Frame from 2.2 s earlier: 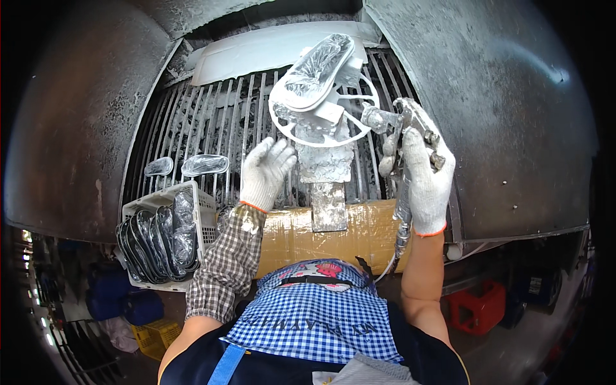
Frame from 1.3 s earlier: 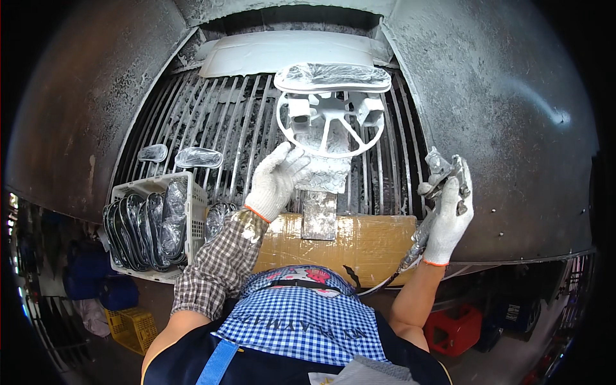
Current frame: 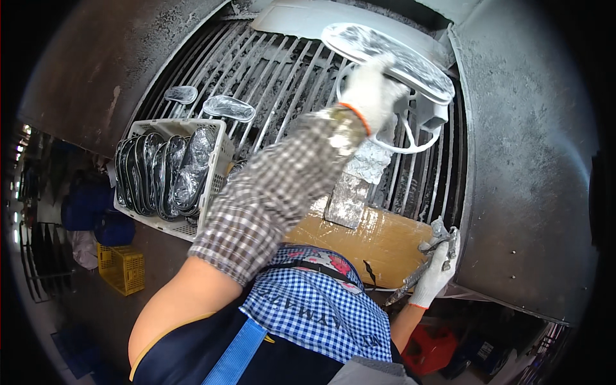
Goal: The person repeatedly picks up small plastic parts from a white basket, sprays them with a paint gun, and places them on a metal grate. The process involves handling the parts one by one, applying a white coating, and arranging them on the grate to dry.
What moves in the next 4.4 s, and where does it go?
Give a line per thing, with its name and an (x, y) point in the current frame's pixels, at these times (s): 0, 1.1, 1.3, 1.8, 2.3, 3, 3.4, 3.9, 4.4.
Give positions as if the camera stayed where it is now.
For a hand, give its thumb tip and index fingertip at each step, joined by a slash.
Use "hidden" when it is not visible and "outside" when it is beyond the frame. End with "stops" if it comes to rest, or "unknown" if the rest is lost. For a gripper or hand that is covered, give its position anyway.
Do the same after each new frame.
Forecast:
paint spray gun: (441, 240) (430, 235) (426, 229) (426, 231) (428, 234) (424, 236) (423, 235) (426, 240) (428, 243)
plastic-wrapped shoe sole: (390, 60) (291, 111) (283, 113) stops
plastic-wrapped shoe sole: (241, 179) (241, 179) (241, 179) (241, 179) (241, 179) (244, 202) (244, 199) (379, 150) (413, 65)
left hand: (395, 67)/(395, 64) (284, 114)/(291, 117) (283, 122)/(291, 130) (330, 106)/(354, 117) (359, 128)/(374, 127) (252, 175)/(255, 152) (245, 176)/(247, 161) (327, 105)/(326, 81) (370, 52)/(367, 36)
right hand: (445, 243)/(452, 231) (430, 236)/(440, 222) (426, 231)/(436, 217) (425, 235)/(435, 222) (428, 238)/(436, 225) (425, 240)/(430, 228) (421, 241)/(430, 228) (424, 244)/(433, 234) (425, 245)/(436, 236)

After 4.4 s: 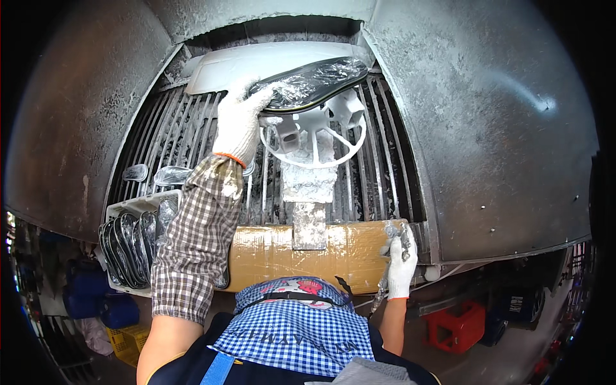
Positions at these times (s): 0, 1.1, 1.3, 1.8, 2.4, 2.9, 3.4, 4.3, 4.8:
paint spray gun: (398, 236) (395, 233) (393, 224) (354, 174) (366, 145) (385, 147) (391, 143) (404, 147) (425, 156)
left hand: (267, 91)/(263, 77) (248, 100)/(241, 94) (261, 154)/(255, 145) (304, 179)/(310, 160) (297, 173)/(304, 162) (295, 170)/(302, 161) (291, 169)/(300, 161) (272, 162)/(282, 154) (256, 154)/(264, 150)
right hand: (395, 239)/(405, 227) (396, 234)/(403, 220) (393, 227)/(398, 211) (363, 195)/(365, 144) (369, 154)/(370, 128) (380, 157)/(390, 130) (397, 146)/(400, 124) (411, 150)/(413, 129) (429, 160)/(431, 139)

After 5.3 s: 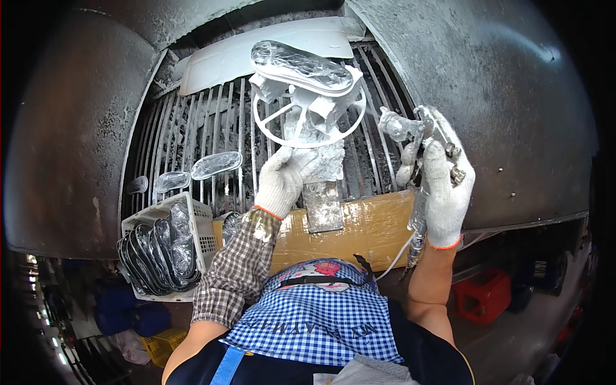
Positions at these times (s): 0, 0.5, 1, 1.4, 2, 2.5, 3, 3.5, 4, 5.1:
paint spray gun: (419, 135) (409, 139) (389, 135) (384, 114) (395, 106) (358, 106) (390, 109) (427, 115) (419, 121) (428, 143)
left hand: (287, 150)/(300, 139) (254, 144)/(265, 136) (236, 126)/(244, 128) (241, 131)/(258, 132) (269, 146)/(289, 143) (271, 144)/(290, 142) (264, 143)/(285, 140) (257, 141)/(280, 137) (248, 140)/(266, 139) (258, 142)/(281, 136)
right hand: (431, 138)/(428, 111) (424, 141)/(420, 113) (392, 144)/(389, 113) (388, 120)/(386, 94) (390, 112)/(397, 89) (353, 119)/(357, 90) (390, 116)/(393, 91) (426, 119)/(432, 98) (422, 125)/(425, 101) (438, 149)/(436, 119)

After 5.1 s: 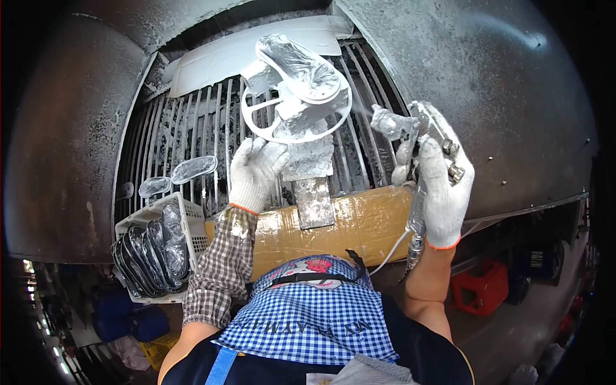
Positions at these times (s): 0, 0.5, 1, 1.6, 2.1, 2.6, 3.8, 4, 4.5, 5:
paint spray gun: (414, 132) (395, 129) (378, 111) (365, 113) (413, 134) (418, 161) (405, 184) (402, 182) (400, 183) (399, 189)
plastic-wrapped shoe sole: (299, 67) (297, 71) (287, 71) (283, 70) (284, 66) (283, 65) (201, 103) (184, 131) (182, 139) (186, 149)
left hand: (247, 139)/(269, 133) (230, 137)/(247, 136) (252, 148)/(267, 150) (255, 147)/(274, 145) (254, 143)/(270, 140) (264, 134)/(266, 127) (203, 121)/(204, 96) (184, 149)/(180, 123) (185, 155)/(183, 127) (188, 155)/(188, 148)
right hand: (424, 137)/(421, 108) (403, 136)/(399, 106) (385, 113)/(380, 89) (367, 123)/(367, 95) (416, 133)/(419, 111) (419, 161)/(424, 143) (408, 183)/(411, 165) (405, 180)/(407, 163) (401, 181)/(403, 164) (401, 186)/(401, 170)

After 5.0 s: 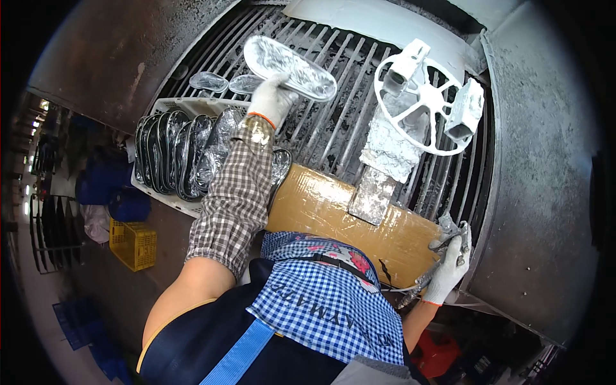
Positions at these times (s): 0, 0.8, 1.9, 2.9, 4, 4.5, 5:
paint spray gun: (454, 238) (452, 232) (448, 235) (453, 244) (466, 231) (469, 163) (476, 146)
plastic-wrapped shoe sole: (290, 68) (305, 115) (301, 108) stops
plastic-wrapped shoe sole: (279, 168) (279, 168) (312, 182) (447, 66) (443, 72) stops
left hand: (286, 75)/(287, 69) (308, 118)/(316, 126) (316, 168)/(322, 155) (415, 25)/(414, 25) (368, 111)/(372, 107) (395, 133)/(407, 130) (409, 138)/(420, 139)
right hand: (459, 238)/(464, 224) (456, 235)/(462, 222) (450, 238)/(458, 226) (453, 247)/(460, 237) (466, 234)/(475, 220) (463, 180)/(478, 144) (469, 159)/(486, 129)

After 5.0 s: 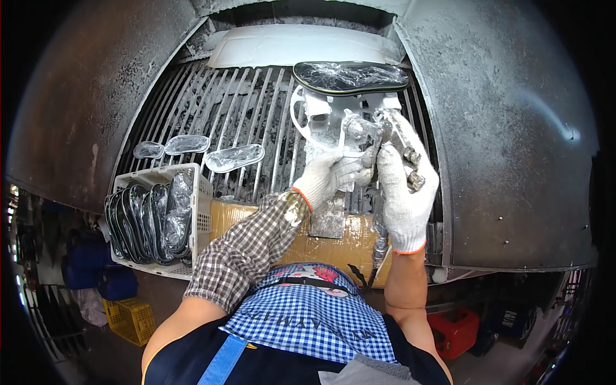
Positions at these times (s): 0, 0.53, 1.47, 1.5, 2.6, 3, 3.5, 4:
paint spray gun: (383, 138) (407, 139) (434, 140) (435, 140) (463, 159) (456, 173) (453, 172) (426, 164)
left hand: (340, 150)/(351, 148) (335, 150)/(344, 150) (331, 148)/(344, 149) (331, 148)/(344, 149) (299, 141)/(310, 142) (282, 133)/(292, 137) (310, 148)/(325, 153) (285, 135)/(306, 134)
right hand: (379, 152)/(389, 118) (408, 150)/(414, 123) (438, 147)/(440, 125) (440, 146)/(442, 125) (466, 164)/(470, 145) (469, 181)/(469, 159) (461, 183)/(460, 158) (430, 177)/(431, 148)

